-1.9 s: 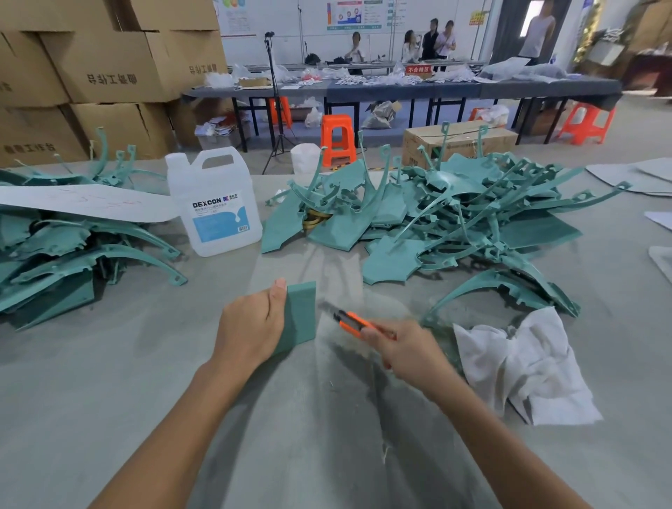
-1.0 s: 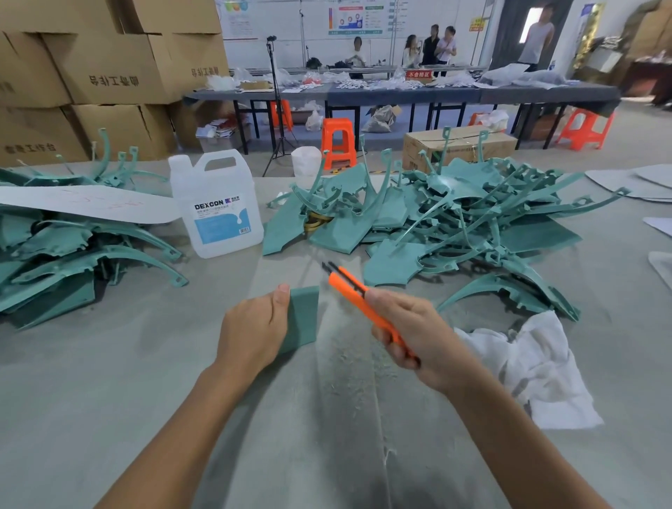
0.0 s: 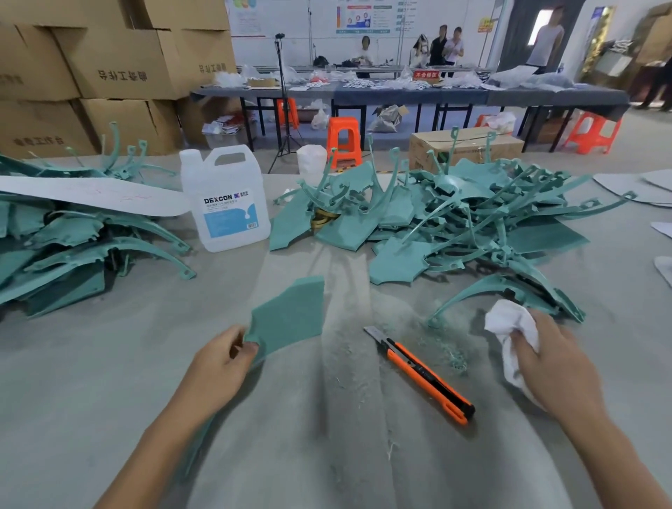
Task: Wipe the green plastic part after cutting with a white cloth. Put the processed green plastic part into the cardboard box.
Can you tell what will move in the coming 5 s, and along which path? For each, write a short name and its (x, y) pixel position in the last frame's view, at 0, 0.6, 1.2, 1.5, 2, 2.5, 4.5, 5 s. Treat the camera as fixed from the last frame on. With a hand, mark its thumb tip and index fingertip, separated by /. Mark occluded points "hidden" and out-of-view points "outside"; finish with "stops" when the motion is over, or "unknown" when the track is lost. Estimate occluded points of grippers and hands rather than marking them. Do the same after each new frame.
white cloth: (514, 338) (301, 324) (328, 310) (426, 281) (413, 319) (370, 317) hidden hidden
green plastic part: (287, 318) (343, 288) (333, 283) (369, 303) (350, 280) (310, 303) hidden outside
left hand: (251, 345)/(256, 345) (318, 345)/(339, 344) (329, 346)/(341, 332) (325, 352)/(338, 319) (276, 305)/(267, 291) (286, 295)/(307, 282) unknown
right hand: (519, 335)/(521, 318) (315, 329)/(320, 310) (348, 326)/(346, 308) (426, 242)/(421, 253) (396, 293)/(390, 273) (365, 308)/(367, 311) unknown

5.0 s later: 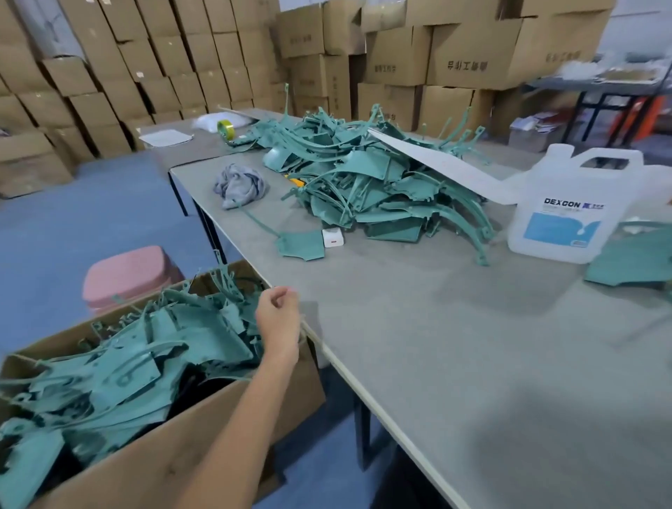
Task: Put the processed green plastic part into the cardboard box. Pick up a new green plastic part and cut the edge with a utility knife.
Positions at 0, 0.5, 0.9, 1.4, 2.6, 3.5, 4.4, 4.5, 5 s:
green plastic part: outside outside outside outside (665, 404) outside outside outside outside

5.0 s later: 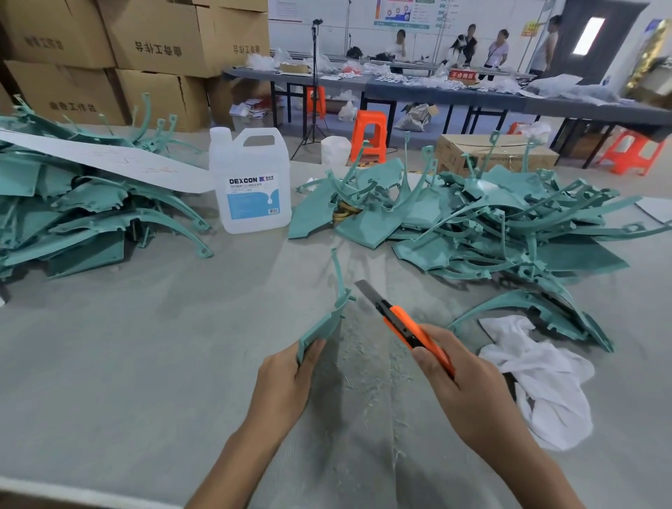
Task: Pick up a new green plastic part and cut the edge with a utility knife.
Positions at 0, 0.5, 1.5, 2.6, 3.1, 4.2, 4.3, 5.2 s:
orange utility knife: (415, 335) (370, 359) (406, 324) (403, 327) (455, 357) (443, 376) (425, 381) (414, 386)
green plastic part: (321, 331) (316, 334) (319, 328) (319, 327) (348, 386) (334, 345) (332, 345) (329, 343)
left hand: (316, 341)/(311, 365) (315, 341)/(316, 353) (314, 338)/(304, 369) (314, 338)/(311, 364) (291, 375)/(304, 337) (332, 379)/(328, 337) (330, 372)/(323, 335) (333, 369)/(320, 332)
right hand: (415, 355)/(408, 336) (382, 387)/(372, 357) (407, 343)/(401, 326) (406, 349)/(401, 329) (458, 387)/(456, 364) (451, 399)/(451, 373) (443, 403)/(439, 376) (438, 406)/(433, 376)

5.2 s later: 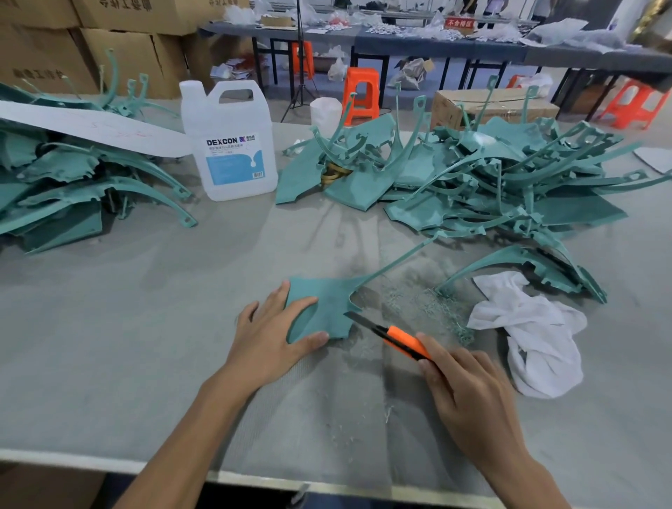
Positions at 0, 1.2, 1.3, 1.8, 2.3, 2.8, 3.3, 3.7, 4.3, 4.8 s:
orange utility knife: (407, 344) (431, 333) (424, 335) (415, 341) (407, 349) (412, 356) (414, 355) (424, 347) (417, 348) (476, 303)
green plastic part: (320, 306) (332, 300) (332, 297) (329, 300) (333, 304) (336, 311) (338, 310) (348, 327) (360, 340) (362, 342)
left hand: (324, 331)/(311, 296) (344, 336)/(328, 298) (331, 340)/(334, 295) (340, 343)/(315, 290) (358, 337)/(324, 297) (362, 340)/(325, 309) (364, 340)/(326, 309) (381, 343)/(331, 329) (397, 368)/(342, 310) (399, 371)/(343, 313)
right hand: (430, 362)/(425, 334) (444, 358)/(446, 330) (437, 354)/(440, 333) (434, 358)/(432, 335) (421, 367)/(421, 341) (423, 374)/(419, 350) (424, 372)/(422, 347) (435, 366)/(433, 345) (423, 376)/(417, 349) (471, 321)/(477, 304)

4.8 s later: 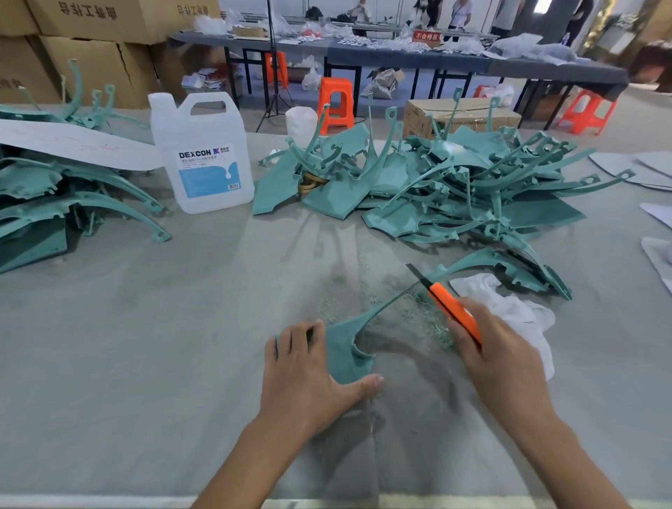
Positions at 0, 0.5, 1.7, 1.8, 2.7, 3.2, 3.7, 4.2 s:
orange utility knife: (452, 306) (448, 310) (470, 318) (483, 309) (427, 317) (438, 313) (452, 307) (451, 307)
green plastic part: (344, 351) (345, 351) (330, 353) (310, 355) (260, 376) (257, 377) (257, 377) (365, 278)
left hand: (381, 378)/(324, 323) (380, 377)/(324, 322) (362, 374)/(310, 312) (341, 378)/(299, 312) (382, 287)/(370, 301) (378, 286)/(370, 302) (378, 283)/(370, 302) (297, 132)/(334, 144)
right hand: (448, 324)/(453, 307) (446, 331)/(450, 310) (471, 334)/(475, 311) (480, 322)/(481, 304) (424, 327)/(428, 310) (432, 323)/(435, 313) (444, 321)/(450, 309) (447, 319)/(450, 304)

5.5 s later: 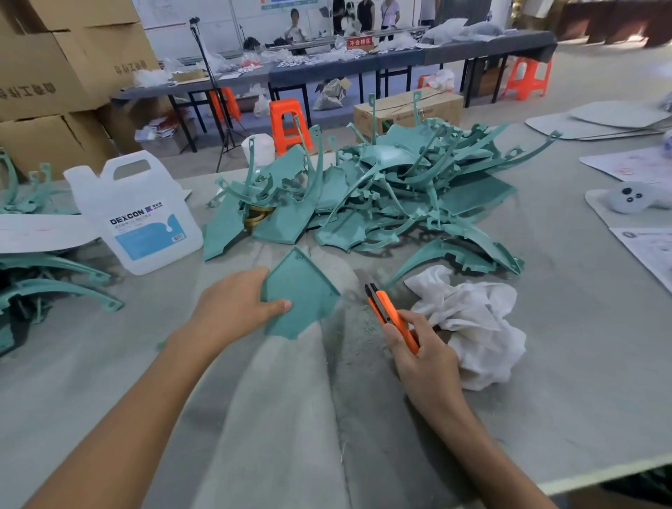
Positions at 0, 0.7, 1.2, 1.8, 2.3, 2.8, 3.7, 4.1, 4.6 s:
orange utility knife: (391, 317) (323, 304) (308, 292) (335, 330) (373, 320) (313, 324) (329, 379) (326, 380) (325, 298)
green plastic part: (299, 294) (300, 316) (300, 317) (302, 315) (278, 328) (291, 356) (257, 371) (264, 367) (272, 363)
left hand: (292, 299)/(270, 289) (295, 323)/(282, 319) (296, 323)/(283, 318) (297, 324)/(283, 324) (243, 324)/(257, 316) (316, 370)/(298, 327) (266, 385)/(250, 345) (265, 387)/(245, 346) (261, 398)/(246, 351)
right hand: (388, 326)/(391, 316) (325, 319)/(312, 324) (317, 309)/(298, 306) (338, 332)/(324, 339) (374, 324)/(360, 323) (309, 341)/(301, 333) (334, 393)/(330, 378) (330, 391)/(346, 389) (324, 300)/(339, 309)

